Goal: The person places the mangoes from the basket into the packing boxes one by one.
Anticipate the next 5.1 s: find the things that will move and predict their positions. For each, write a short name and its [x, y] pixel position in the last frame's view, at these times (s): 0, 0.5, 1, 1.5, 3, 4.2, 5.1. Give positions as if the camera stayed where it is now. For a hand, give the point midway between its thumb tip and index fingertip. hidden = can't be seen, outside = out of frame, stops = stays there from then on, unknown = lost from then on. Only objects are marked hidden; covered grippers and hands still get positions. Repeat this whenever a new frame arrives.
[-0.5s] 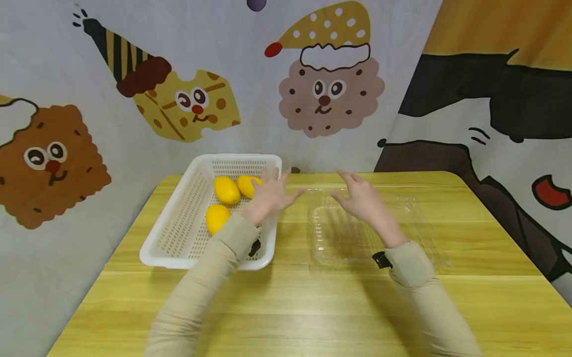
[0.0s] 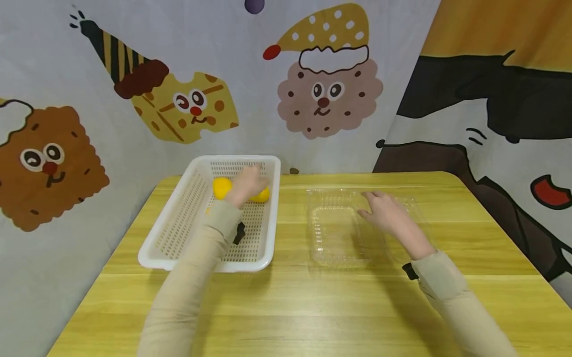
yellow mango: [258, 192] [259, 192] [259, 191] [257, 197] [271, 170] [335, 196] [344, 215]
left hand: [265, 170] [264, 186] [257, 187] [257, 199] [278, 164] [341, 184] [348, 202]
right hand: [361, 201] [369, 213] stops

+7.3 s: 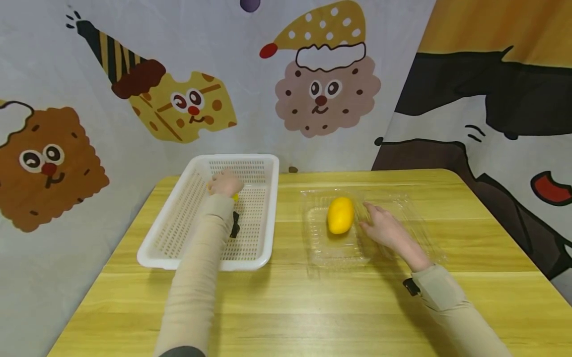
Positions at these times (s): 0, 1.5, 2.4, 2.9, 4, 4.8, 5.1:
yellow mango: [226, 193] [231, 196] [248, 178] [266, 167] [320, 188] [323, 206] [322, 211]
left hand: [231, 178] [231, 186] [251, 169] [266, 156] [326, 176] [330, 194] [330, 198]

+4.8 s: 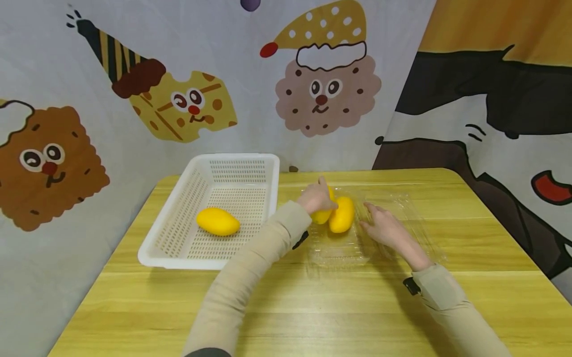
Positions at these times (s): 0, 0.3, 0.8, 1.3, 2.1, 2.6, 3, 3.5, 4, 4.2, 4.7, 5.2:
yellow mango: [324, 205] [322, 211] [322, 217] stops
yellow mango: [218, 221] [218, 221] [218, 221] [218, 221] [218, 221] [218, 221] [223, 221] [225, 219] [229, 217] [234, 211] [248, 206] [270, 202]
left hand: [331, 193] [330, 197] [329, 197] [323, 195] [268, 194] [232, 219] [223, 221] [226, 220] [232, 216] [235, 217] [250, 209] [274, 204]

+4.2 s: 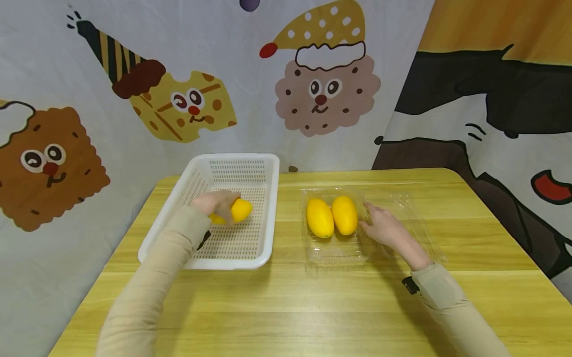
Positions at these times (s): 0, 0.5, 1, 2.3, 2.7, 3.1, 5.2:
yellow mango: [232, 211] [245, 204] [269, 200] [340, 239] [339, 243] stops
left hand: [235, 217] [250, 209] [273, 203] [345, 239] [343, 244] [346, 243] [306, 218]

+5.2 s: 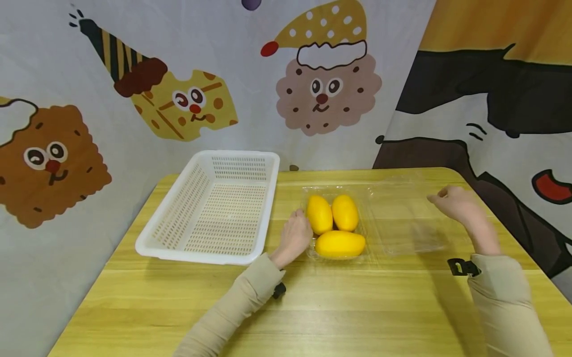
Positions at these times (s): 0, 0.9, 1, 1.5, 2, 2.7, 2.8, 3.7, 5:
clear plastic clamshell box: [370, 220] [344, 218] [341, 218] [337, 220] [336, 220] [335, 221] [336, 221] hidden [336, 221]
left hand: [307, 217] [310, 221] [308, 219] [310, 226] [312, 248] [316, 258] [316, 260] [314, 220] [304, 194]

